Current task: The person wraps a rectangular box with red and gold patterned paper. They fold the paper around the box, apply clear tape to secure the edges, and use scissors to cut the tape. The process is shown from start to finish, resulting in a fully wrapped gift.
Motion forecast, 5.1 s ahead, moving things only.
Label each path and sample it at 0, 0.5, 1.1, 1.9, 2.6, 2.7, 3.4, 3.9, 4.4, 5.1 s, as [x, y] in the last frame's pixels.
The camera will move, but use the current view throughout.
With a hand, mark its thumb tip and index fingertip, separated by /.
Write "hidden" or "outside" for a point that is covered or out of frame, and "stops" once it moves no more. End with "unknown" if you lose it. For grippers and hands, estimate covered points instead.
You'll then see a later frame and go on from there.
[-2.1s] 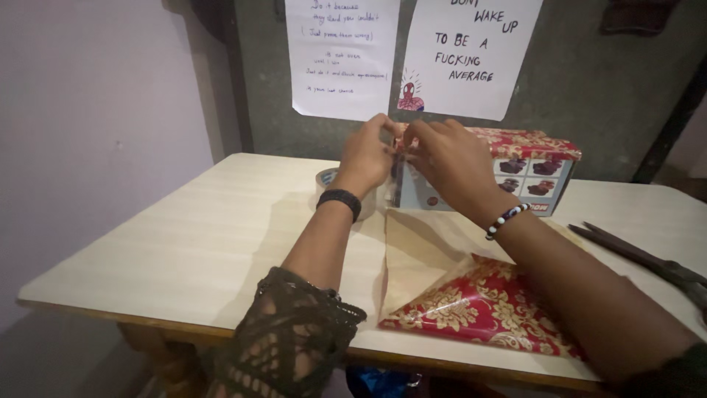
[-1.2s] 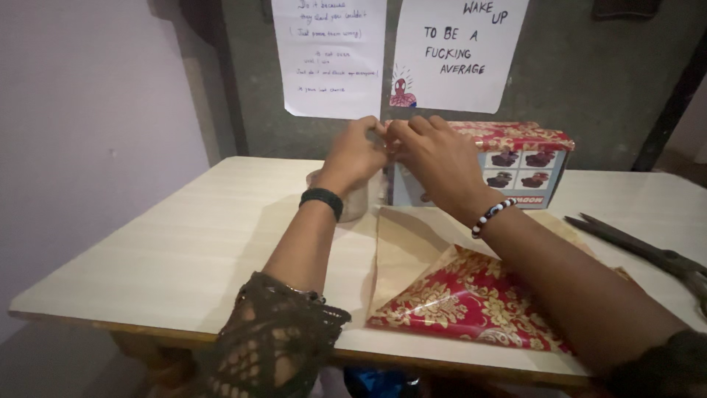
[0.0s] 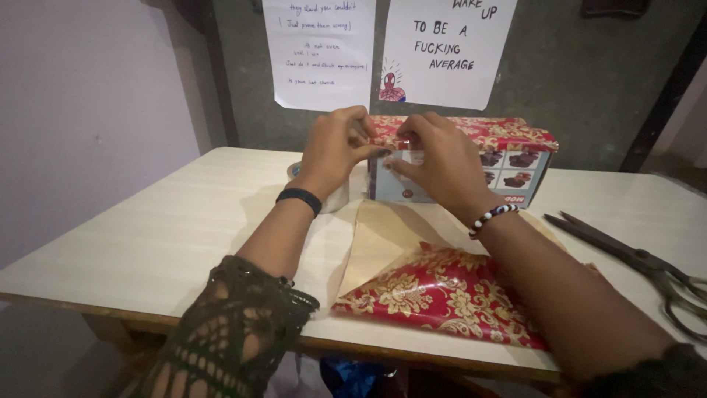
left hand: [383, 151]/[367, 139] [382, 150]/[373, 141] [366, 151]/[375, 139] [382, 142]/[375, 141] [377, 137]/[379, 130] [377, 135]/[379, 128] [377, 121]/[367, 100] [439, 150]/[444, 122] [426, 153]/[435, 131] [427, 152]/[435, 136]
right hand: [392, 166]/[405, 137] [402, 154]/[406, 139] [398, 152]/[407, 138] [401, 143]/[409, 123] [408, 146]/[405, 135] [419, 140]/[417, 123] [512, 104]/[505, 97] [447, 146]/[445, 132] [471, 164]/[447, 130] [477, 164]/[450, 127]

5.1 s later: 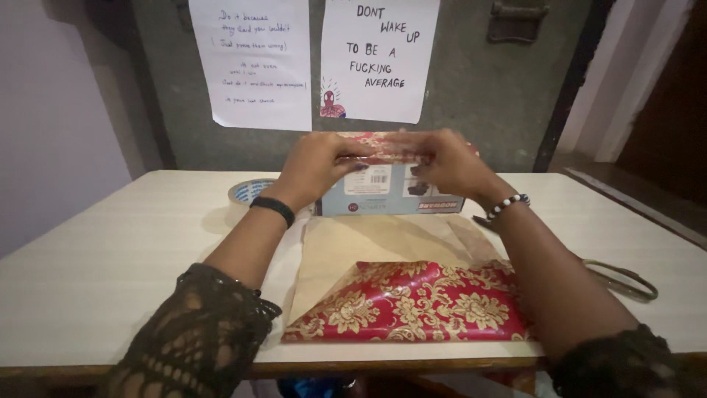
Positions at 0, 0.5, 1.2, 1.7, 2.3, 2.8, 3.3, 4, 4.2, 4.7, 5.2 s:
left hand: [365, 166]/[371, 150] [394, 179]/[369, 150] [393, 183]/[371, 146] [388, 189]/[372, 149] [381, 186]/[371, 150] [357, 159]/[349, 137] [341, 170]/[343, 141] [341, 190]/[346, 146] [344, 175]/[346, 144] [350, 181]/[347, 149] [349, 188]/[346, 151]
right hand: [412, 174]/[384, 141] [437, 180]/[420, 145] [410, 190]/[421, 149] [402, 187]/[422, 147] [432, 188]/[420, 150] [449, 184]/[434, 129] [414, 177]/[410, 145] [407, 188]/[398, 147] stops

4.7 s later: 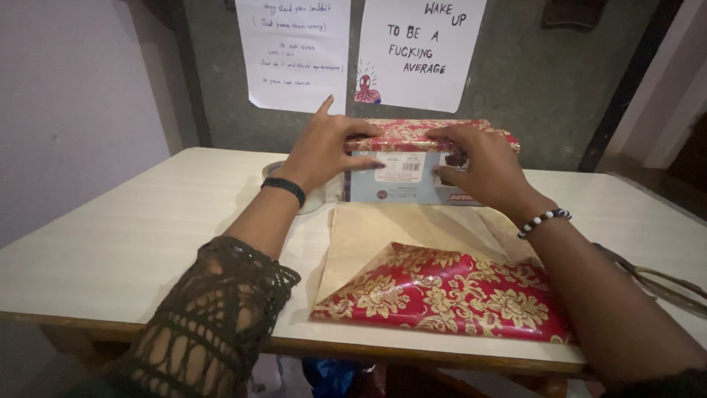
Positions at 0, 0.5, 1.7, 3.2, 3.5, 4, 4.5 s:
roll of clear tape: [295, 187] [295, 187] [295, 187] [343, 111] [375, 136] [382, 150] [380, 157]
left hand: [380, 168]/[378, 136] [378, 176]/[378, 138] [378, 175]/[383, 132] [327, 140]/[327, 113] [348, 177]/[355, 152] [362, 181]/[344, 130] [367, 163]/[370, 146]
right hand: [436, 176]/[431, 135] [436, 178]/[431, 132] [441, 178]/[435, 135] [400, 137]/[397, 109] [411, 117]/[394, 109] [403, 129]/[408, 94] [404, 133]/[405, 94]

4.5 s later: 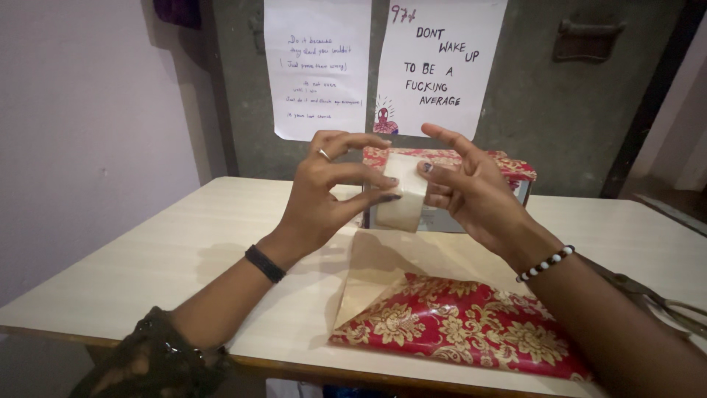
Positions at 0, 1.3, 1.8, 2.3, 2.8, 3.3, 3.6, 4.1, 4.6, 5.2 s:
roll of clear tape: [402, 192] [387, 180] [378, 184] [372, 182] [371, 181] [374, 184] [382, 181] [384, 178] [384, 192] [382, 201]
left hand: [390, 197]/[393, 182] [391, 226]/[383, 149] [381, 193]/[372, 138] [383, 221]/[373, 149] [375, 186]/[362, 152] [357, 159]/[364, 156] [378, 200]/[379, 145] [379, 202]/[386, 152] [377, 197]/[378, 170] [380, 195]/[377, 184]
right hand: [425, 169]/[425, 131] [402, 200]/[389, 178] [400, 223]/[382, 210] [405, 204]/[399, 181] [400, 207]/[404, 159] [405, 204]/[411, 162] [404, 199]/[395, 168] [404, 198]/[395, 180] [399, 202]/[391, 190] [396, 208]/[389, 195]

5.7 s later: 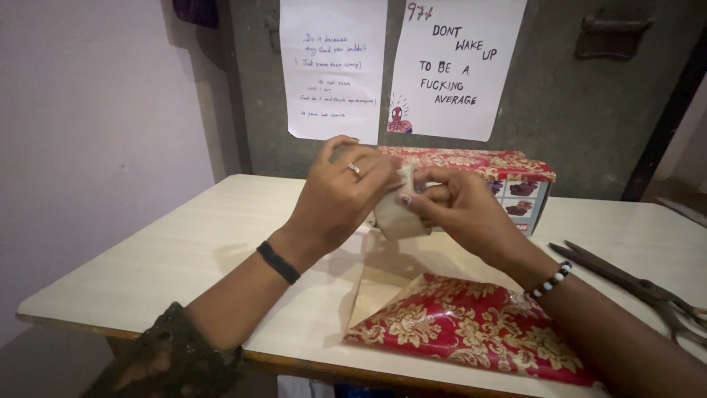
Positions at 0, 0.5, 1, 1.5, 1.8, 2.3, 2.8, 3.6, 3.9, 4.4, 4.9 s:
roll of clear tape: [400, 202] [401, 205] [398, 221] [400, 224] [400, 225] [421, 229] [399, 194] [385, 186] stops
left hand: [397, 183]/[396, 166] [391, 177]/[389, 167] [401, 191]/[379, 190] [397, 200]/[397, 183] [398, 201]/[395, 186] [396, 214]/[410, 210] [407, 222]/[404, 203] [410, 232]/[394, 211] [411, 232]/[388, 210] [413, 224]/[400, 200] [413, 222]/[407, 198]
right hand: [409, 200]/[404, 197] [406, 194]/[400, 191] [399, 213]/[394, 208] [400, 217]/[398, 210] [396, 220]/[400, 207] [436, 197]/[412, 207] [416, 190]/[414, 159] [417, 192]/[419, 181] [411, 197]/[414, 178] [390, 217]/[410, 167] [393, 214]/[420, 184]

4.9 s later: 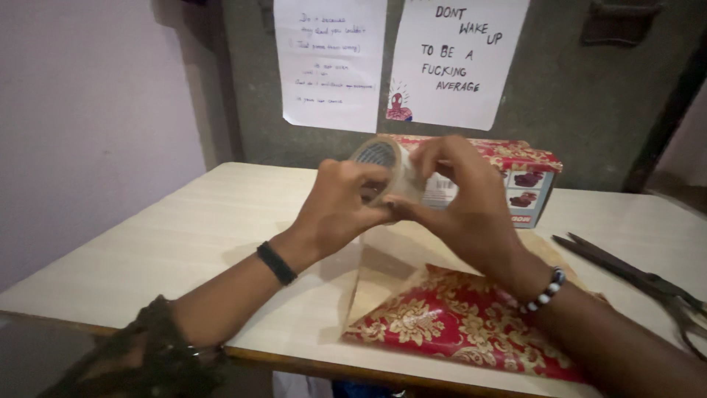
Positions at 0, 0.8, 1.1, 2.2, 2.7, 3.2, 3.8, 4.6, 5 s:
roll of clear tape: [386, 175] [386, 184] [387, 190] [379, 178] [384, 184] [347, 174] [376, 180] [363, 188] [368, 202]
left hand: [411, 212]/[405, 187] [412, 230]/[400, 201] [409, 240]/[396, 210] [403, 222]/[391, 194] [408, 222]/[400, 197] [367, 185]/[358, 169] [394, 209]/[383, 189] [390, 205]/[377, 193] [391, 226]/[380, 207]
right hand: [390, 204]/[418, 172] [420, 177]/[421, 163] [421, 191]/[430, 176] [418, 181]/[414, 170] [412, 183]/[418, 175] [416, 173]/[425, 171] [409, 183]/[405, 161] [397, 195]/[401, 192] [401, 204]/[411, 179]

